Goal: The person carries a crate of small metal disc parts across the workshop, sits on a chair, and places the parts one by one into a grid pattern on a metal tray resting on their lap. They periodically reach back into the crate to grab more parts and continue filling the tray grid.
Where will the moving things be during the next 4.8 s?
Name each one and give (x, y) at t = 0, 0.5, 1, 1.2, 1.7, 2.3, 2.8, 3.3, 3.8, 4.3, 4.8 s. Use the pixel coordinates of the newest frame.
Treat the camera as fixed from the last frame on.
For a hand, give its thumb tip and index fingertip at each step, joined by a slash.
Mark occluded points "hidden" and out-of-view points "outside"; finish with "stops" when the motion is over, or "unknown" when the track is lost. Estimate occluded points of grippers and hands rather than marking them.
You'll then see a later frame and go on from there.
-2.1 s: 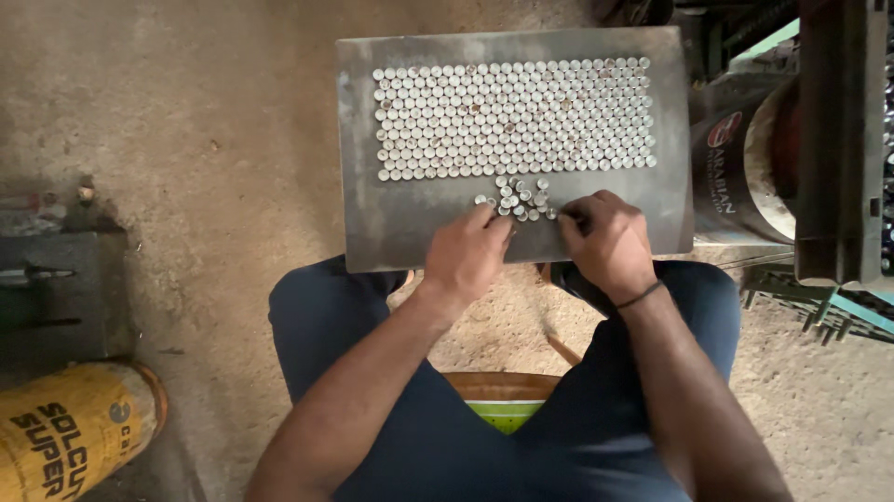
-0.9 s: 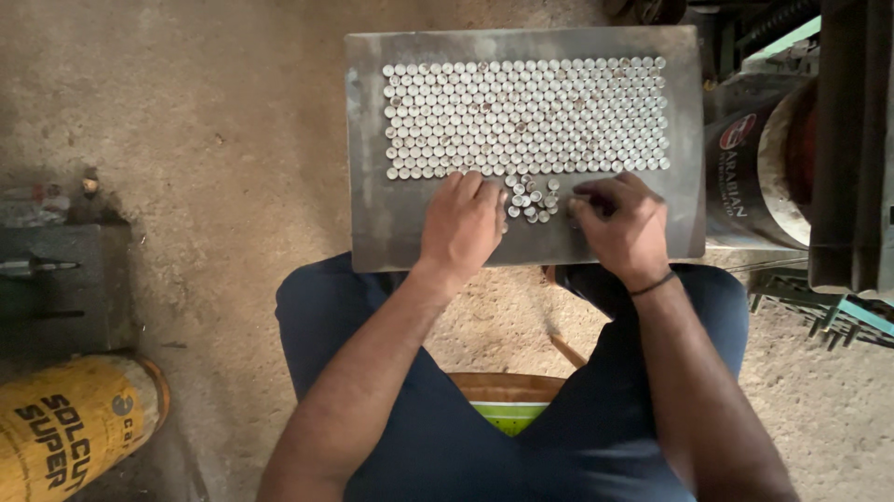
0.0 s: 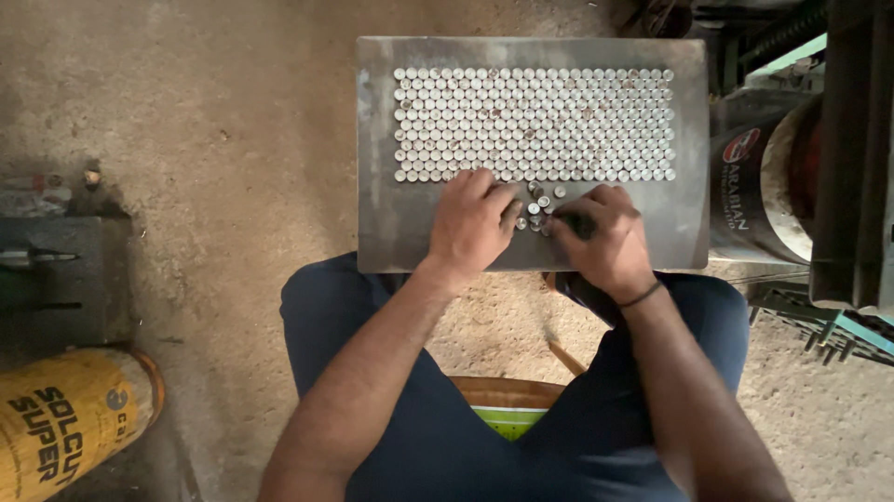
bunch of small metal discs: (538, 208) (533, 216) (541, 211) (539, 214) (532, 208) (516, 211) (514, 209) (514, 209) (526, 214) stops
left hand: (518, 208)/(514, 196) (521, 222)/(527, 194) (526, 224)/(529, 197) (523, 225)/(518, 209) (519, 217)/(513, 205) (496, 242)/(496, 228) (496, 224)/(490, 217) (489, 205)/(482, 201) (483, 221)/(468, 196) (461, 222)/(463, 212) (412, 208)/(397, 201)
right hand: (557, 222)/(563, 209) (547, 214)/(548, 196) (557, 227)/(556, 209) (559, 218)/(559, 207) (538, 230)/(540, 215) (534, 237)/(536, 221) (536, 223)/(536, 214) (531, 219)/(537, 214) (590, 212)/(600, 197) (481, 223)/(478, 204) (436, 213)/(436, 193)

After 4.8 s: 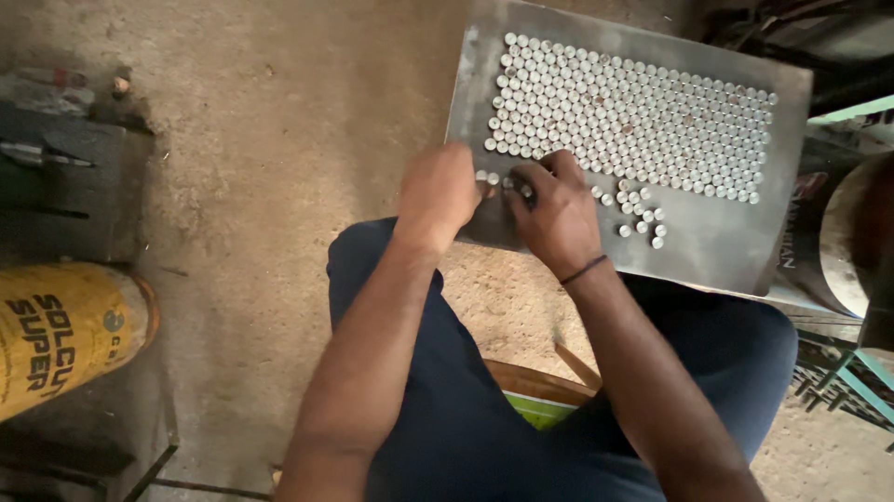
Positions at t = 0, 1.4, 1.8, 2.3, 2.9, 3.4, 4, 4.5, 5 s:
bunch of small metal discs: (633, 209) (633, 209) (633, 209) (633, 209) (633, 209) (642, 200) (636, 187) (638, 185) (654, 191)
left hand: (483, 183)/(468, 174) (503, 169)/(482, 164) (537, 195)/(524, 186) (544, 183)/(526, 182) (547, 186)/(534, 180) (573, 209)/(559, 203) (580, 200)/(564, 192) (584, 202)/(574, 194) (596, 221)/(586, 210)
right hand: (511, 194)/(517, 173) (521, 173)/(533, 162) (555, 200)/(563, 189) (566, 199)/(575, 191) (571, 187)/(580, 181) (618, 239)/(627, 224) (604, 209)/(608, 201) (611, 208)/(621, 204) (631, 202)/(645, 198)

